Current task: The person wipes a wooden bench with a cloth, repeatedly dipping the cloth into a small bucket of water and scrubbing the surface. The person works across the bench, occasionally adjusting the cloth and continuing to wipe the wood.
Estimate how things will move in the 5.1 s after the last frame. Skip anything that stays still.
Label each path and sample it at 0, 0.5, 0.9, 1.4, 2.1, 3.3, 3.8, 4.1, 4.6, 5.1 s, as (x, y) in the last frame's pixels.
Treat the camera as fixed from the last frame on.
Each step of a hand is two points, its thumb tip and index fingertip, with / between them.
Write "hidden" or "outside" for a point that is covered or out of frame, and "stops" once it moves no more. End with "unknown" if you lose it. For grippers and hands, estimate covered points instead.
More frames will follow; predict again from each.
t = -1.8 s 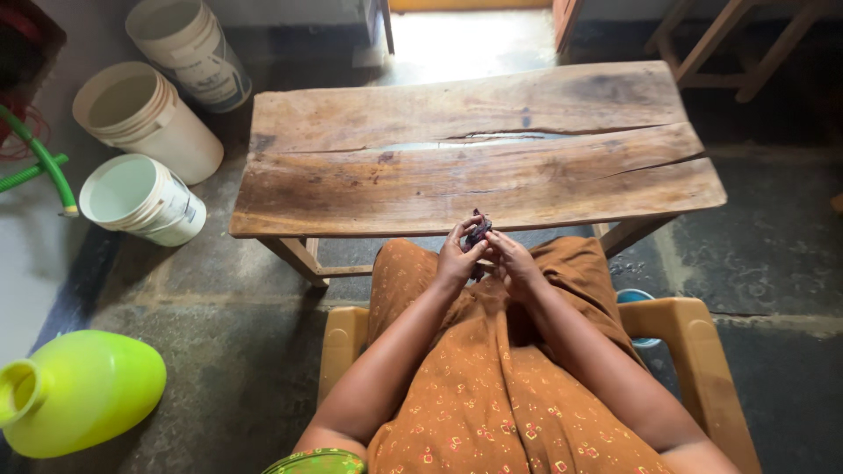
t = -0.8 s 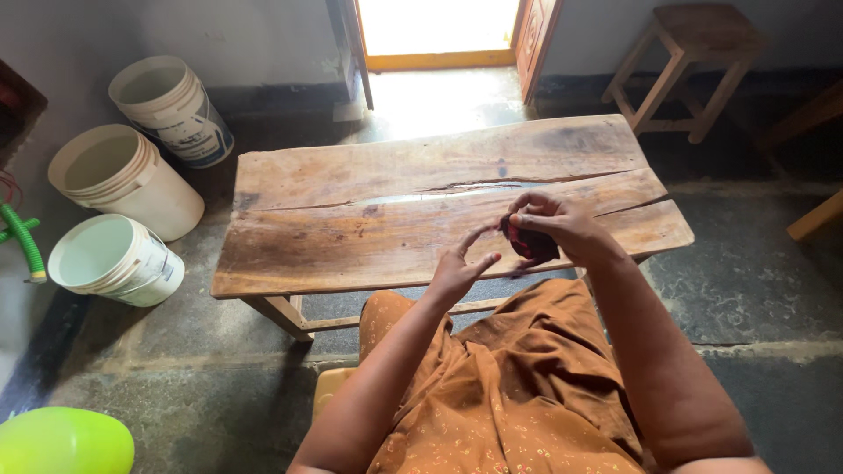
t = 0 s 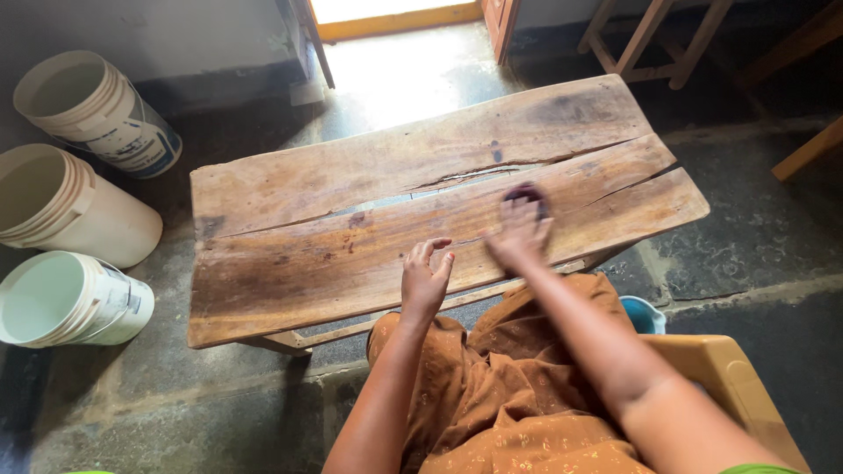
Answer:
dark maroon cloth: (526, 198) (515, 190) (644, 190) (663, 211) (637, 204) (451, 151) (596, 122) (474, 130) (488, 117) (518, 131)
left hand: (451, 255)/(448, 244) (445, 255)/(440, 243) (452, 263)/(442, 248) (455, 278)/(439, 257) (446, 263)/(433, 244) (449, 244)/(428, 217) stops
right hand: (482, 232)/(501, 200) (499, 219)/(499, 193) (615, 210)/(630, 193) (629, 217)/(649, 208) (636, 212)/(637, 202) (436, 180)/(436, 155) (582, 130)/(592, 116) (461, 145)/(458, 119) (526, 115)/(496, 113) (487, 148)/(506, 110)

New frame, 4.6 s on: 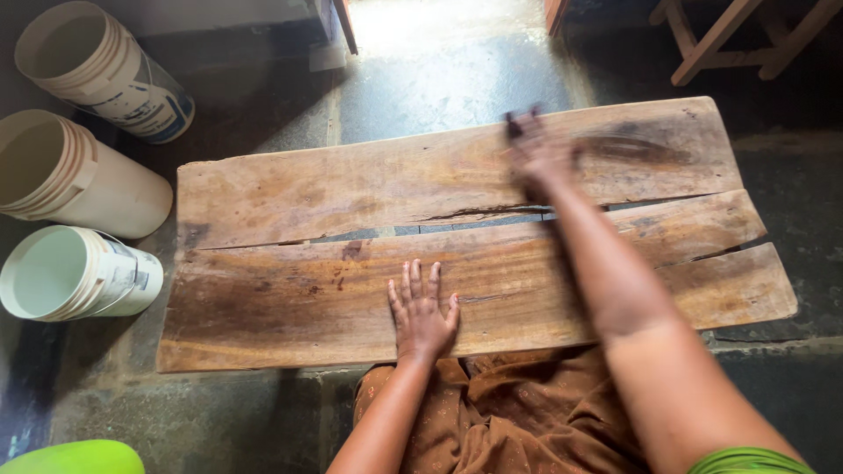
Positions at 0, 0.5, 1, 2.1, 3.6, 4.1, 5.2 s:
dark maroon cloth: (524, 129) (559, 156) (610, 147) (708, 108) (694, 112) (612, 163) (469, 183)
left hand: (454, 299)/(431, 261) (453, 299)/(431, 261) (452, 298)/(430, 261) (450, 301)/(428, 263) (450, 297)/(428, 259) (451, 296)/(429, 260) (481, 240)/(466, 204)
right hand: (573, 133)/(535, 124) (518, 172)/(547, 129) (584, 174)/(598, 150) (667, 126)/(687, 104) (646, 127)/(671, 104) (562, 167)/(584, 151) (577, 222)/(605, 191)

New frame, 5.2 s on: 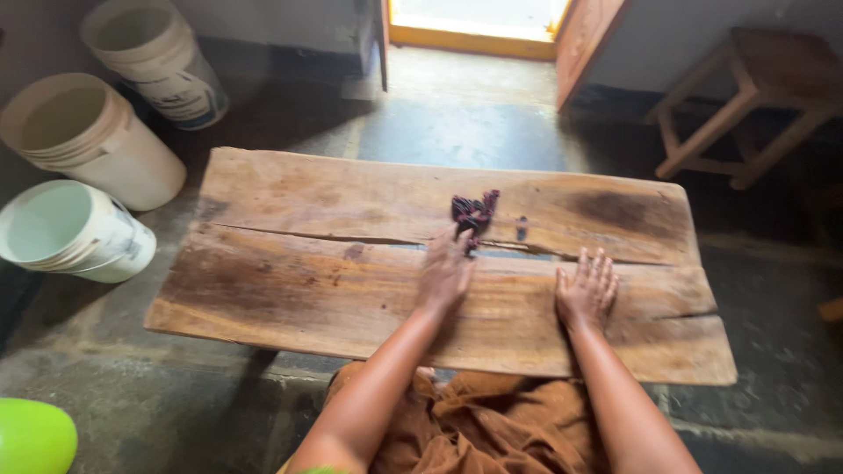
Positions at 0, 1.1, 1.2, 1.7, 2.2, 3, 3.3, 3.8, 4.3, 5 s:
dark maroon cloth: (472, 213) (354, 167) (387, 165) (562, 207) (391, 192) (429, 198) (269, 171) (381, 175) (208, 161) (273, 197)
left hand: (472, 265)/(465, 230) (382, 174)/(365, 154) (411, 178)/(400, 156) (587, 226)/(591, 205) (413, 205)/(418, 181) (441, 218)/(444, 200) (304, 183)/(291, 157) (392, 192)/(398, 168) (239, 169)/(227, 148) (328, 218)/(322, 192)

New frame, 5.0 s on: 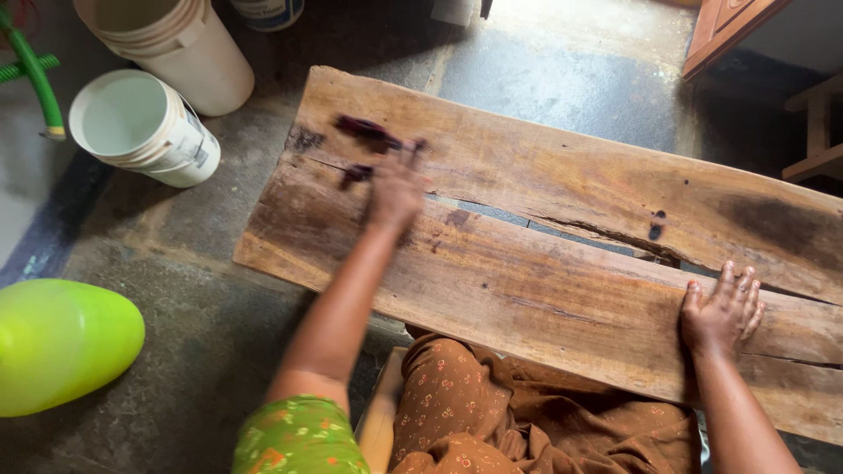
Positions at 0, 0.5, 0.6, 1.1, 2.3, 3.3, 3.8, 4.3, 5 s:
dark maroon cloth: (370, 140) (494, 171) (506, 186) (548, 309) (626, 357) (614, 382) (591, 329) (503, 224) (662, 260)
left hand: (427, 174)/(424, 141) (545, 223)/(540, 195) (545, 242)/(542, 216) (563, 379)/(574, 361) (579, 370)/(576, 339) (590, 348)/(583, 336) (499, 301)/(482, 278) (494, 305)/(487, 259) (487, 300)/(480, 258)
right hand: (695, 283)/(733, 262) (695, 282)/(736, 261) (697, 284)/(738, 262) (648, 338)/(694, 307) (674, 416)/(660, 382) (692, 369)/(673, 363) (625, 323)/(639, 296) (478, 264)/(497, 228) (636, 293)/(649, 261)

